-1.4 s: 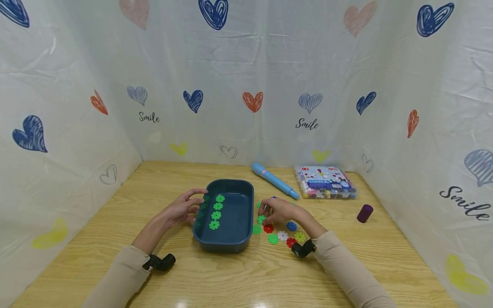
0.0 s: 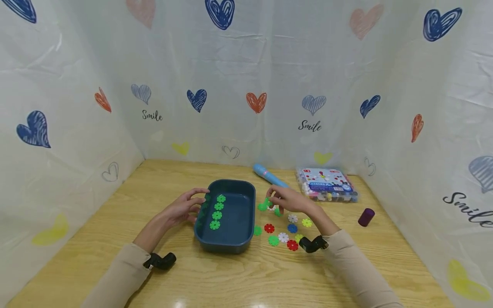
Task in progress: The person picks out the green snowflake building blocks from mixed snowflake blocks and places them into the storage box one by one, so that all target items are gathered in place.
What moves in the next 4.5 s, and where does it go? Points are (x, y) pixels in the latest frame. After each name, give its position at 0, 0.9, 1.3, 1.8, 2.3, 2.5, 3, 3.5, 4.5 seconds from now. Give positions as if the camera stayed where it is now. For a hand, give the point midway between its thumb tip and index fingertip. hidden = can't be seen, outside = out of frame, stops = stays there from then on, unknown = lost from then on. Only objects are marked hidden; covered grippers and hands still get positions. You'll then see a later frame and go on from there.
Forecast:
green snowflake block: (263, 207) (255, 198) (245, 199) (225, 207) (214, 219) (213, 223) (213, 229) (214, 235) (213, 236)
right hand: (267, 201) (252, 196) (242, 198) (222, 205) (210, 216) (208, 220) (208, 225) (210, 225) (260, 203)

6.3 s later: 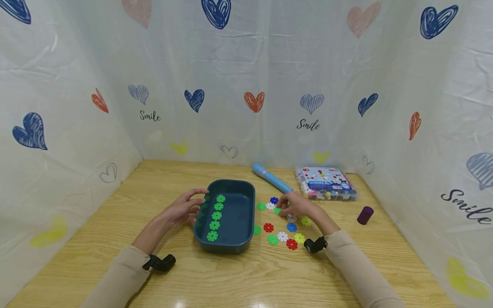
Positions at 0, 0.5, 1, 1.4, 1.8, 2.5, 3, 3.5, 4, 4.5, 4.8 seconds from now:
green snowflake block: (277, 211) (278, 213) (278, 211) (276, 206) (271, 198) (258, 190) (249, 190) (242, 190) (236, 193) stops
right hand: (277, 213) (277, 215) (277, 210) (275, 206) (270, 199) (257, 190) (247, 189) (239, 188) (234, 191) stops

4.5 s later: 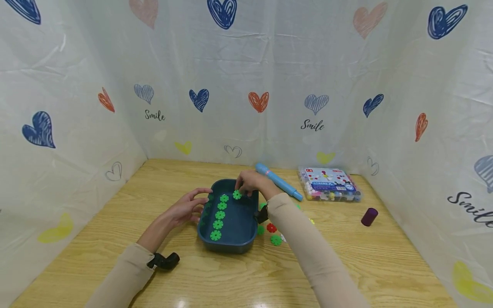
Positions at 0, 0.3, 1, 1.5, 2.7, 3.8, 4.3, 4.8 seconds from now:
right hand: (235, 193) (236, 192) (238, 192) (256, 185) (274, 233) (272, 244) (273, 244) (273, 237)

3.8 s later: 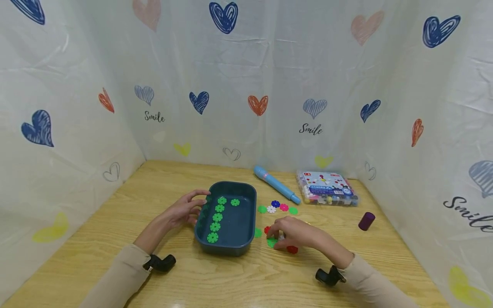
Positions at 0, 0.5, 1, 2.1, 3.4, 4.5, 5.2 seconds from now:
green snowflake block: (272, 243) (272, 243) (272, 240) (259, 207) (236, 203) (232, 208) (234, 210)
right hand: (269, 247) (270, 246) (270, 240) (256, 205) (232, 201) (229, 204) (238, 190)

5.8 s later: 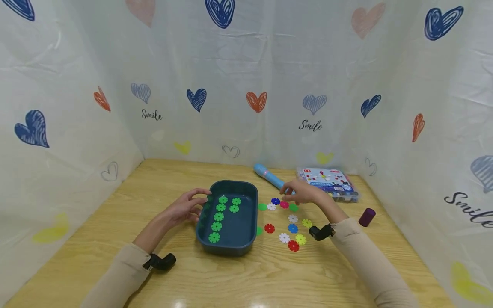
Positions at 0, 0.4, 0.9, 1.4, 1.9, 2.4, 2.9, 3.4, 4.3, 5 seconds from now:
green snowflake block: (293, 208) (293, 208) (292, 207) (293, 210) (295, 208) (289, 204) (272, 193) (255, 190) (236, 198) (230, 210)
right hand: (280, 198) (290, 209) (291, 210) (294, 212) (294, 210) (288, 202) (273, 192) (253, 188) (234, 196) (228, 207)

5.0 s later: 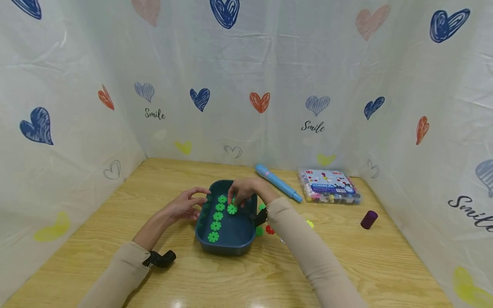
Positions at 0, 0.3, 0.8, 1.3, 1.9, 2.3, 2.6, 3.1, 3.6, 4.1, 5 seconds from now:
green snowflake block: (259, 232) (259, 232) (259, 232) (259, 232) (259, 232) (259, 232) (259, 232) (259, 231) (264, 231) (266, 227) (265, 207)
right hand: (229, 207) (229, 210) (231, 208) (244, 202) (264, 217) (263, 224) (258, 230) (257, 233) (263, 232) (265, 227) (262, 206)

